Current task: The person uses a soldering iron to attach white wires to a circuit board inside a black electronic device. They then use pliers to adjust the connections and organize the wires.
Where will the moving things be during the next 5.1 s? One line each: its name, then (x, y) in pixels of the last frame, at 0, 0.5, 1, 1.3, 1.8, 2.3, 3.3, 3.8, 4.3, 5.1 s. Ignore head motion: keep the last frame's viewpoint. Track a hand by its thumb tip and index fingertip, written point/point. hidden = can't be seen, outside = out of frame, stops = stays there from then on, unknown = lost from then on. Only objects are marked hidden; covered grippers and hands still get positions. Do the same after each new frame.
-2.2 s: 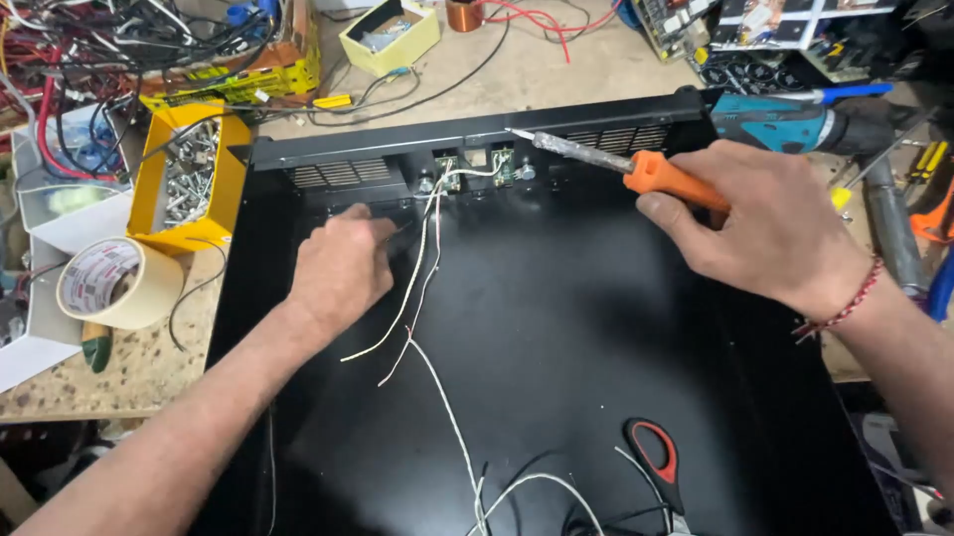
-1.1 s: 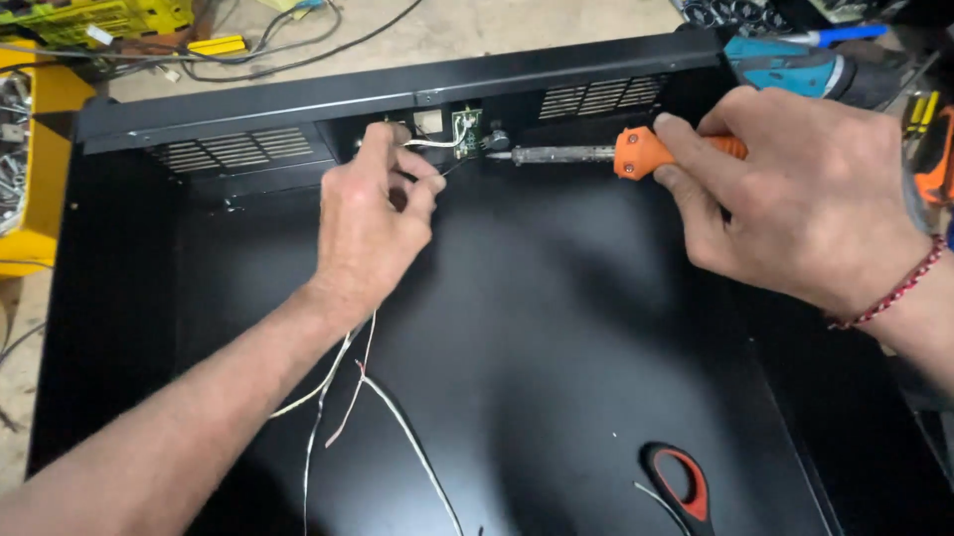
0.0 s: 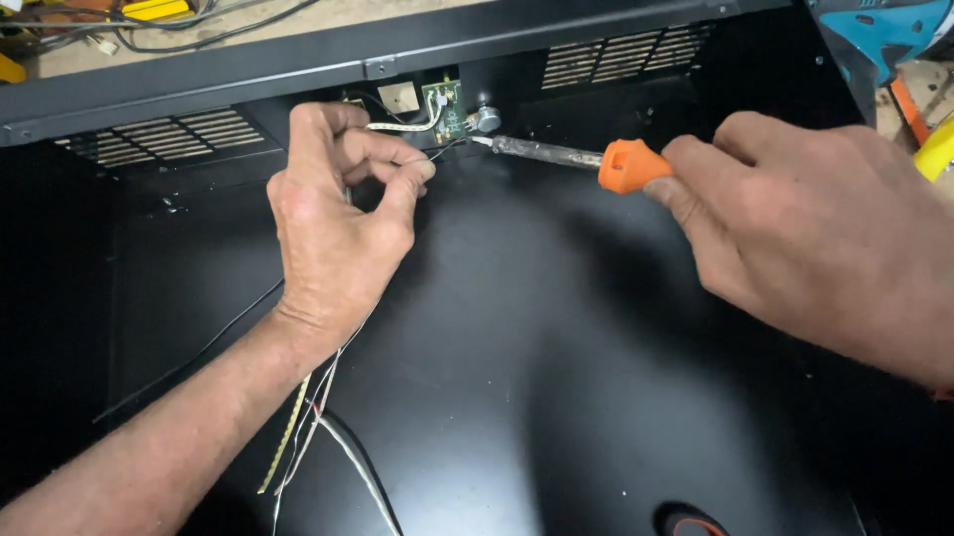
right hand: (661, 190)/(715, 190) (658, 204)/(708, 207) (667, 198)/(711, 215) (667, 200)/(714, 220) (674, 202)/(718, 228) (663, 206)/(707, 221) (669, 205)/(714, 223) (656, 198)/(706, 215) stops

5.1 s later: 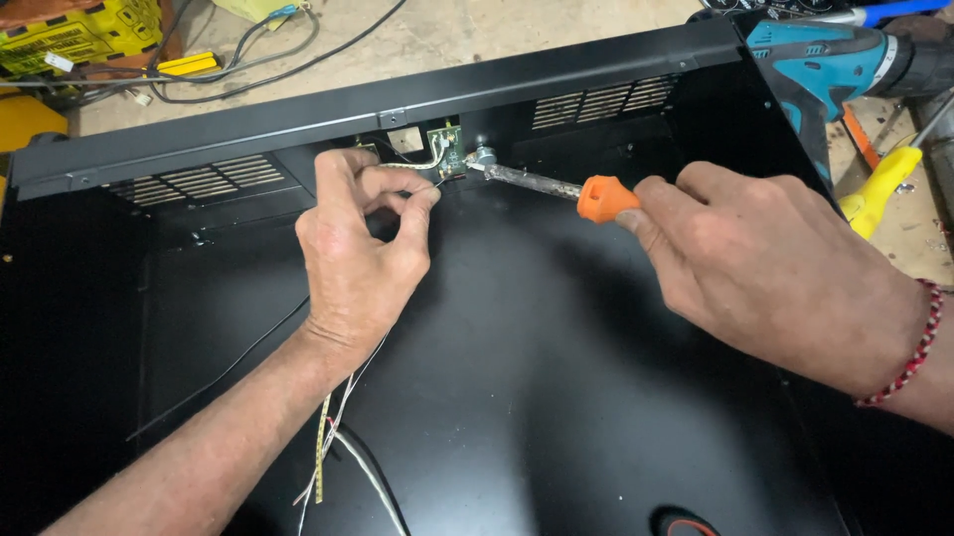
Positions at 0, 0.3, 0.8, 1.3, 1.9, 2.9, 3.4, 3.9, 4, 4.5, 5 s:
orange-handled soldering iron: (601, 199) (603, 201) (604, 200) (608, 203) (604, 202) (602, 202) (604, 203) (612, 206) (621, 195) (769, 131) (769, 198)
thin silver solder wire: (334, 423) (336, 424) (336, 422) (337, 422) (338, 423) (345, 417) (349, 415) (344, 417) (329, 422) (379, 295) hidden
left hand: (420, 192)/(379, 179) (423, 189)/(380, 180) (422, 187)/(380, 175) (421, 186)/(378, 180) (423, 190)/(385, 179) (429, 187)/(392, 177) (431, 184)/(397, 173) (422, 201)/(383, 183) (414, 220)/(380, 193) (358, 314)/(353, 293) (342, 352)/(358, 297)
right hand: (634, 223)/(681, 237) (637, 223)/(680, 236) (639, 223)/(682, 236) (645, 229)/(683, 239) (643, 225)/(683, 241) (637, 226)/(677, 232) (643, 224)/(685, 241) (651, 230)/(682, 239) (666, 213)/(681, 222) (816, 148)/(827, 143) (819, 218)/(823, 210)

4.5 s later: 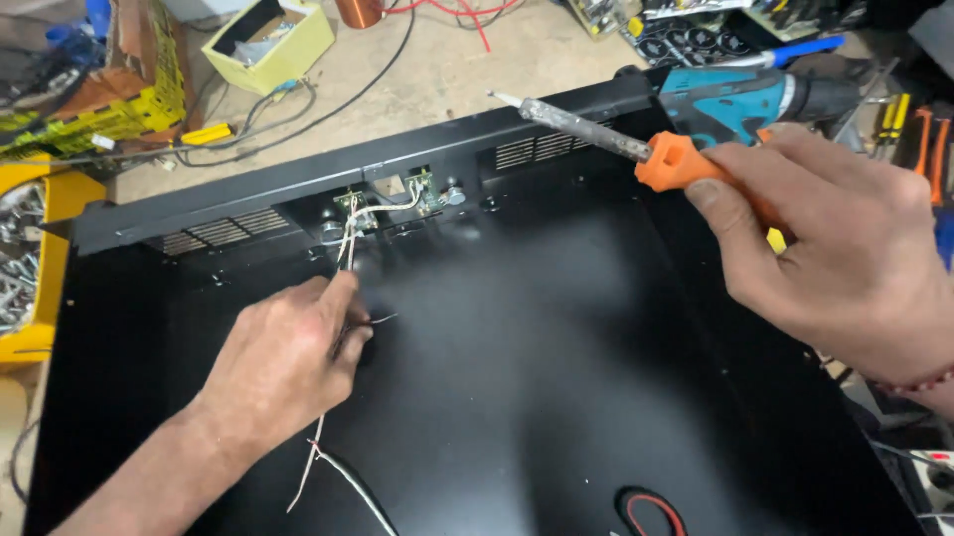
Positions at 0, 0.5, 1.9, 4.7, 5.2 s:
orange-handled soldering iron: (666, 162) (674, 214) (665, 207) (656, 213) (655, 214)
long white cable: (358, 488) (358, 488) outside hidden (195, 440)
thin silver solder wire: (373, 320) hidden outside stops
left hand: (355, 338)/(350, 320) (341, 369)/(352, 321) (294, 458)/(297, 450) unknown
right hand: (702, 173)/(710, 169) (712, 227)/(716, 221) (694, 228)/(694, 217) stops

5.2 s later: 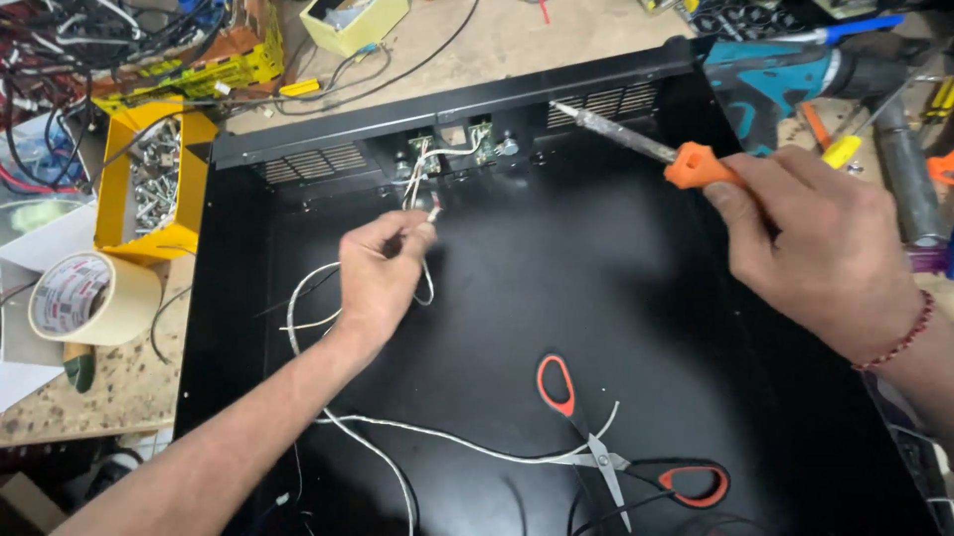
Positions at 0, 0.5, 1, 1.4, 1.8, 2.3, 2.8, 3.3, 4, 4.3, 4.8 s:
orange-handled soldering iron: (692, 165) (690, 169) (688, 173) (691, 173) (698, 170) (710, 159) (733, 177) (750, 217) (778, 249) (831, 237) (895, 102)
long white cable: (292, 320) (291, 310) (285, 314) (283, 319) (287, 309) (315, 289) (295, 290) (260, 317) (262, 317) (264, 316) (302, 285)
left hand: (424, 225)/(435, 219) (445, 225)/(456, 224) (467, 231)/(478, 225) (463, 228)/(475, 221) (467, 227)/(477, 224) (493, 240)/(502, 244) (490, 234)/(494, 235) (485, 240)/(487, 248) (478, 248)/(498, 247) (485, 257)/(507, 248) (497, 258)/(513, 251)
right hand: (722, 183)/(727, 169) (716, 189)/(727, 167) (712, 192)/(725, 170) (717, 192)/(724, 170) (725, 188)/(732, 171) (736, 184)/(743, 164) (763, 194)/(771, 170) (774, 242)/(787, 210) (793, 271)/(819, 235) (853, 256)/(858, 236) (905, 140)/(934, 121)

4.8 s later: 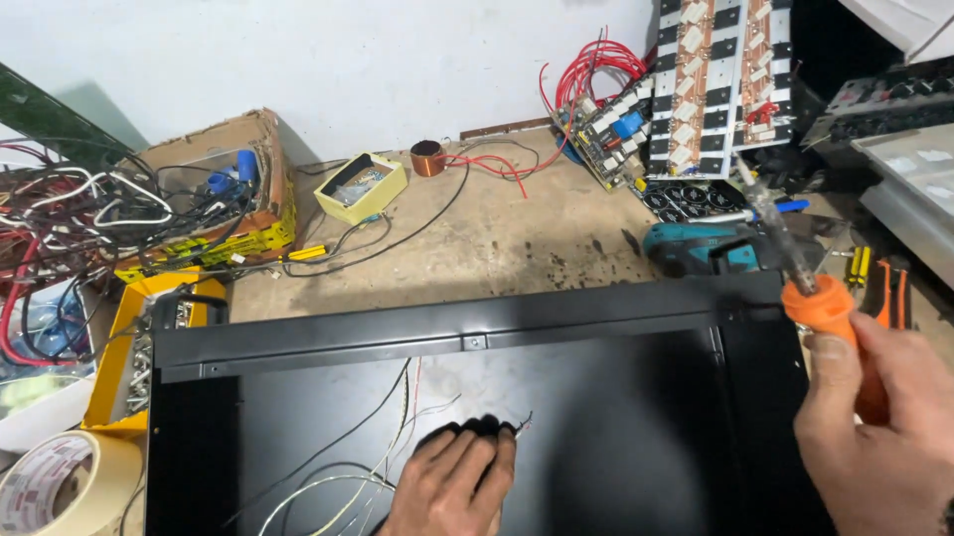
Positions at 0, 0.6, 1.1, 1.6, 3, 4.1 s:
orange-handled soldering iron: (817, 305) (817, 322) (810, 319) (779, 309) (719, 281) (624, 234)
long white cable: (306, 488) (334, 476) (329, 477) (306, 493) outside (265, 477)
left hand: (495, 449)/(509, 437) (505, 422)/(514, 429) (503, 428)/(514, 430) (484, 424)/(490, 409) (464, 432)/(476, 418) (453, 382)/(463, 381)
right hand: (833, 338)/(852, 323) (827, 354)/(855, 330) (826, 352)/(847, 331) (798, 325)/(813, 323) (741, 301)/(742, 303) (638, 246)/(653, 266)

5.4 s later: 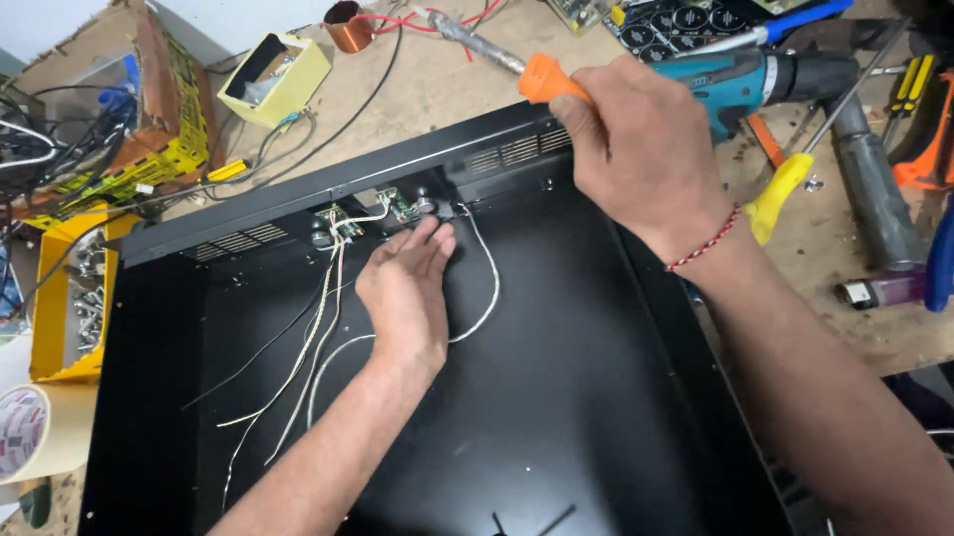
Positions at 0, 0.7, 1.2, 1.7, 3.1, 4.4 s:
orange-handled soldering iron: (544, 80) (546, 88) (544, 90) (551, 89) (573, 188) (478, 221)
long white cable: (470, 332) (470, 332) (470, 332) (465, 351) (309, 328) (294, 382)
left hand: (422, 244)/(411, 234) (428, 259)/(422, 232) (443, 256)/(431, 239) (482, 254)/(476, 265) (395, 255)/(393, 257) (453, 292)/(482, 274)
right hand: (561, 99)/(577, 95) (568, 108)/(577, 103) (565, 110)/(576, 104) (571, 110)/(580, 104) (608, 205)/(598, 163) (501, 255)/(567, 248)

